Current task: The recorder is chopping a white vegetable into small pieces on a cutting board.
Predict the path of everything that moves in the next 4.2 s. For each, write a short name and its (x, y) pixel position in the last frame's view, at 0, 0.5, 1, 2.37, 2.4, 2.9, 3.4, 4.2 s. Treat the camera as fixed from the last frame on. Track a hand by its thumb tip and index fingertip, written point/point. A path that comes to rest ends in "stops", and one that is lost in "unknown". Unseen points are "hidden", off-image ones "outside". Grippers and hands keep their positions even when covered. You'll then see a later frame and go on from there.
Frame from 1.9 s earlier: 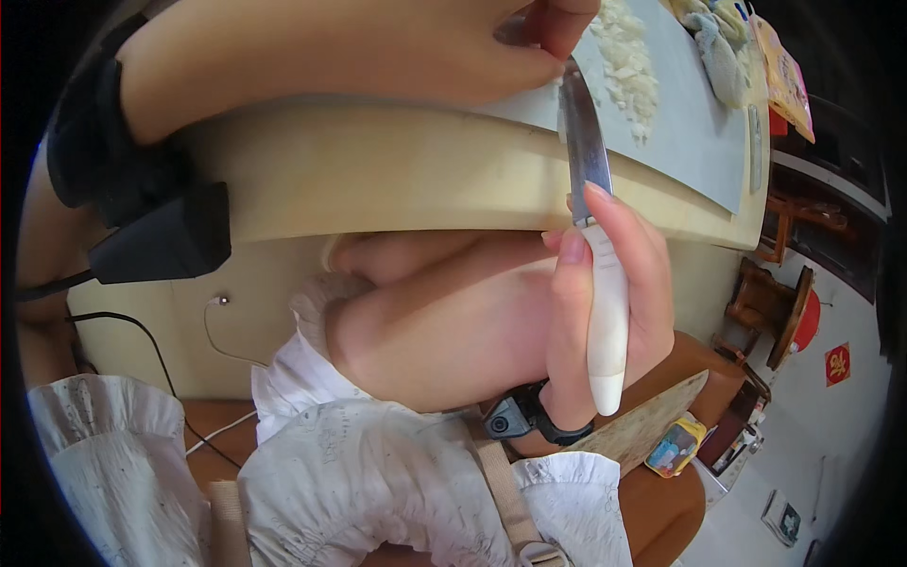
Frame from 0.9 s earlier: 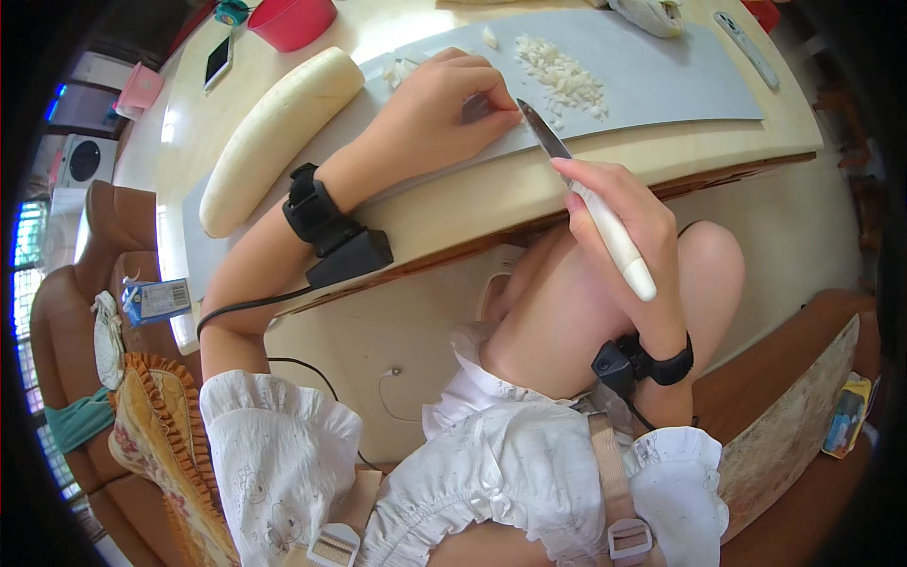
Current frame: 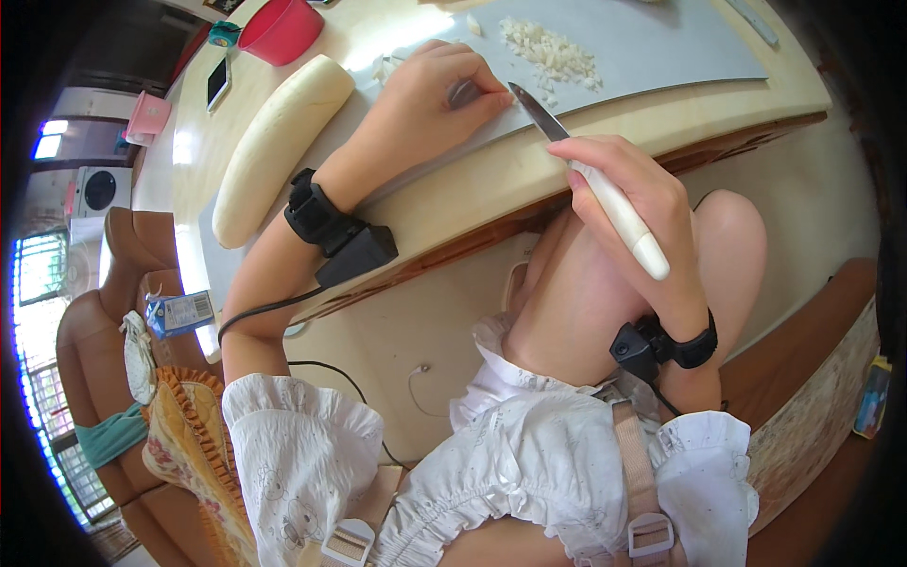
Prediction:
white-handled paring knife: (585, 172) (584, 166) (564, 167) (574, 173) stops
left hand: (501, 102)/(488, 93) (499, 101)/(490, 92) (487, 98)/(477, 91) stops
right hand: (583, 184)/(560, 150) (584, 181)/(555, 137) (557, 181)/(537, 143) (552, 177)/(548, 132) (554, 176)/(547, 133) (567, 180)/(545, 135) (565, 188)/(539, 142) (569, 187)/(548, 143)

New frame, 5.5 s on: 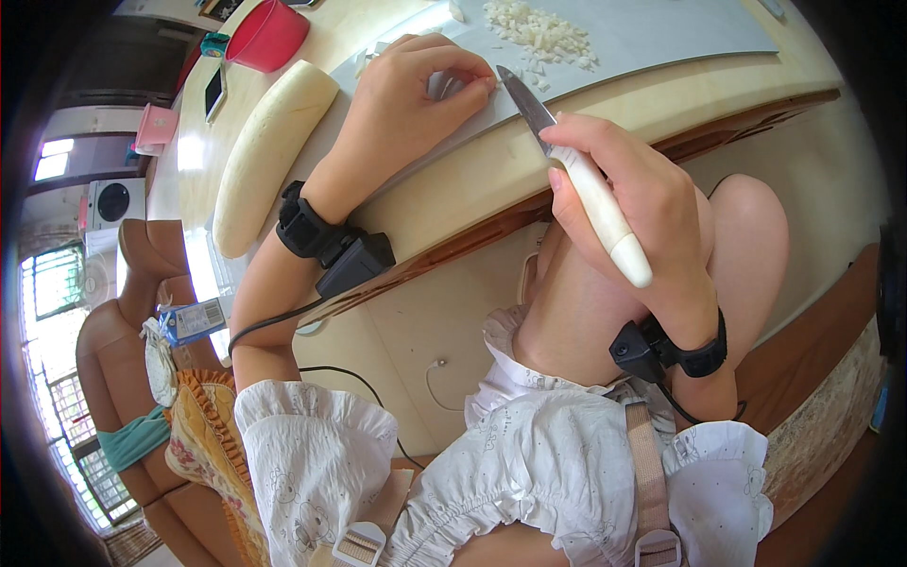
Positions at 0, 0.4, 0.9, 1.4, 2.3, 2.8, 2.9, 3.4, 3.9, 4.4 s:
white-handled paring knife: (571, 166) (562, 164) (567, 162) (570, 161) (570, 128) (594, 139) (589, 143) (580, 162) (571, 164) (581, 171)
small white vegetable wedge: (456, 13) (456, 13) (456, 13) (456, 13) (423, 15) (479, 77) (483, 89) stops
left hand: (486, 86)/(484, 76) (477, 85)/(478, 76) (475, 84)/(476, 74) (477, 88)/(478, 78) (446, 22)/(438, 9) (458, 89)/(460, 71) (464, 96)/(465, 79) (469, 92)/(461, 81) stops
right hand: (561, 173)/(559, 139) (562, 181)/(546, 143) (563, 173)/(544, 138) (573, 174)/(559, 148) (553, 144)/(558, 110) (564, 158)/(576, 121) (568, 160)/(579, 117) (569, 178)/(558, 127) (558, 186)/(553, 138) (567, 184)/(561, 142)

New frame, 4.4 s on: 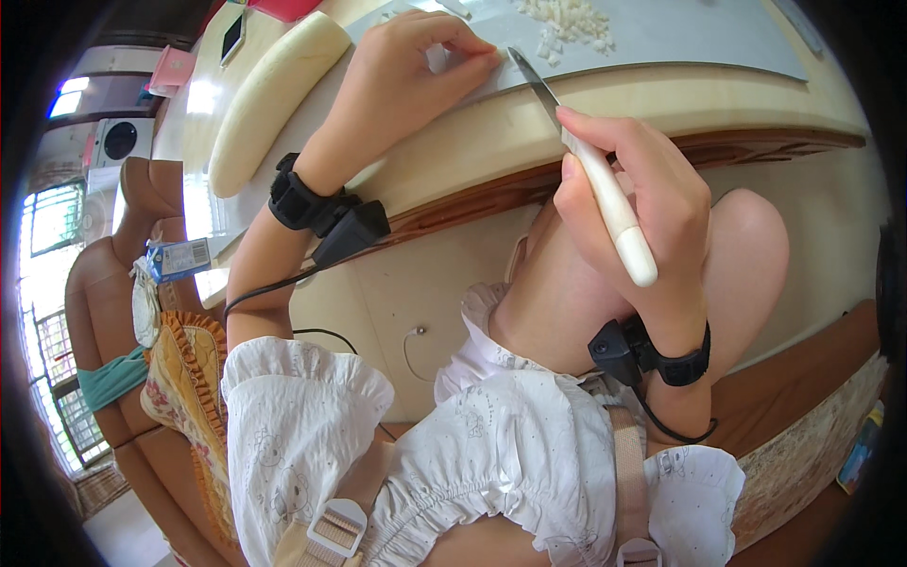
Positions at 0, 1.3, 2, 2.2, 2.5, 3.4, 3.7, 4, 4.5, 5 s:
white-handled paring knife: (582, 150) (585, 146) (576, 145) (568, 141) (588, 151) (579, 148) (571, 141) (575, 147) (581, 152) (592, 132)
right hand: (568, 162)/(566, 118) (581, 165)/(571, 128) (569, 164)/(555, 129) (566, 158)/(548, 124) (580, 169)/(570, 131) (569, 164)/(558, 132) (565, 169)/(557, 129) (567, 172)/(556, 134) (570, 173)/(560, 134) (569, 145)/(570, 104)

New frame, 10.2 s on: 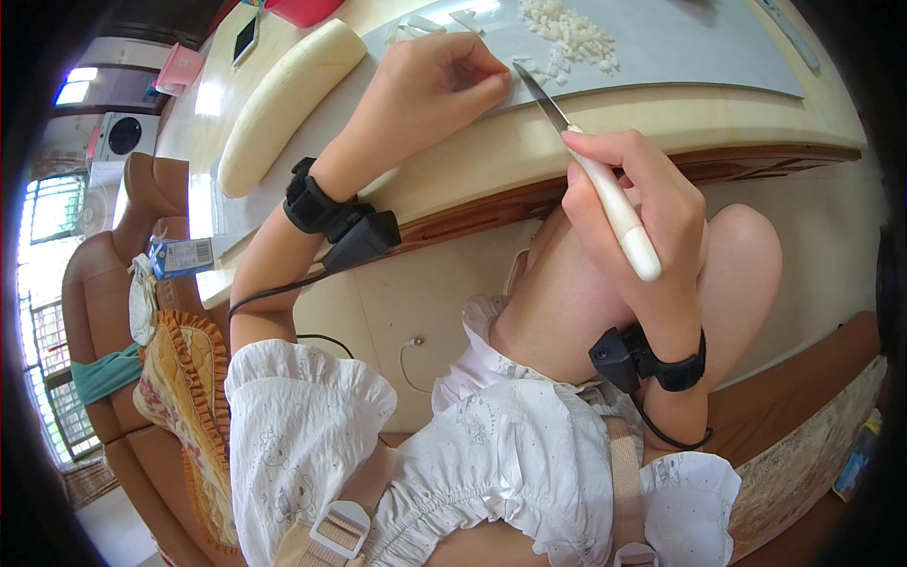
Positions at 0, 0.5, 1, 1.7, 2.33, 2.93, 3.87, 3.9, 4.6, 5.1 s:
white-handled paring knife: (588, 159) (592, 154) (576, 153) (586, 148) (584, 152) (568, 148) (585, 154) (584, 153) (573, 152) (592, 148)

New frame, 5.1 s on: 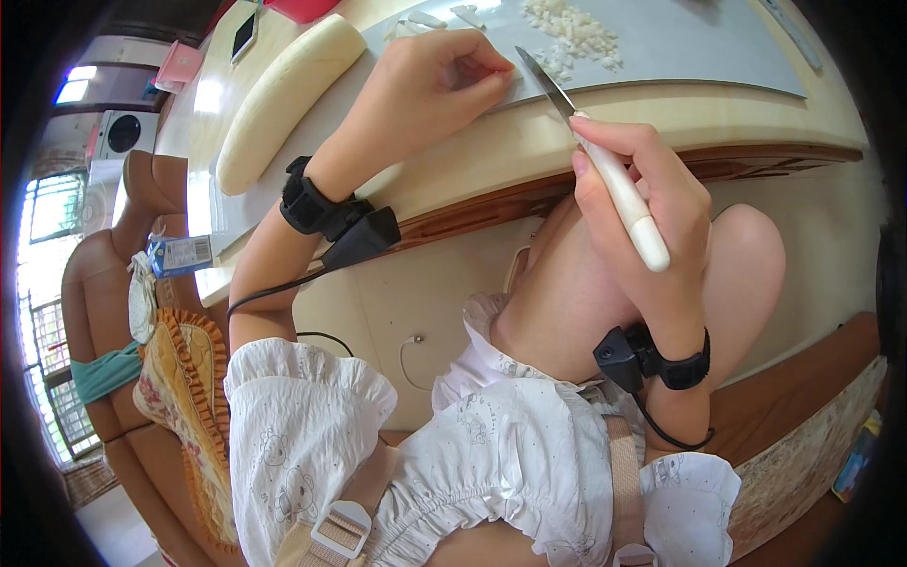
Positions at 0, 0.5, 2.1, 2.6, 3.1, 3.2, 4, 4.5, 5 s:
white-handled paring knife: (595, 146) (590, 148) (584, 149) (578, 143) (583, 146) (581, 145) (569, 138) (590, 134) (583, 144)
right hand: (584, 158)/(574, 118) (580, 166)/(579, 130) (578, 172)/(573, 136) (576, 167)/(563, 129) (577, 163)/(567, 121) (574, 163)/(564, 122) (568, 159)/(553, 114) (579, 151)/(573, 107) (572, 160)/(567, 117)

